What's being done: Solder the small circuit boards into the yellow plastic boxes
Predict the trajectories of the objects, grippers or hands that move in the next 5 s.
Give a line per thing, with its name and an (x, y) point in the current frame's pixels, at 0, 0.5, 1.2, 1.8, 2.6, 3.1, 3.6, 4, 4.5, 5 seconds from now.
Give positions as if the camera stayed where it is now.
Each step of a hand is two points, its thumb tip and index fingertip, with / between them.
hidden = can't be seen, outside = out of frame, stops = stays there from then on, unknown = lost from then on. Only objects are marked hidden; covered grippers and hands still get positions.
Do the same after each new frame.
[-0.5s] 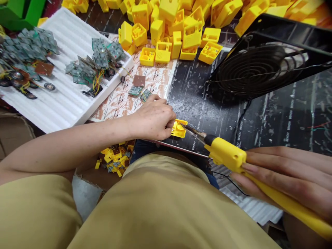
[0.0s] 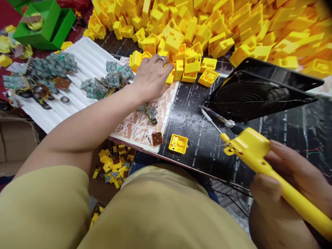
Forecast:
yellow soldering gun: (237, 157) (247, 136) (194, 102) (201, 118) (208, 144) (213, 162) (222, 164) (224, 160) (223, 156) (222, 154)
yellow plastic box: (178, 144) (178, 144) (178, 144) (173, 154) stops
yellow plastic box: (169, 75) (175, 126) (179, 122) (180, 131) stops
small green circuit board with wires: (151, 113) (151, 113) (151, 114) (157, 123) hidden hidden hidden hidden hidden hidden
left hand: (169, 88)/(174, 79) (191, 124)/(181, 114) (143, 109)/(145, 110) (162, 118)/(164, 122) (170, 126)/(168, 127) (170, 129)/(168, 131) (171, 128)/(167, 131) (171, 128)/(167, 131) (173, 122)/(175, 125) (176, 121)/(175, 125)

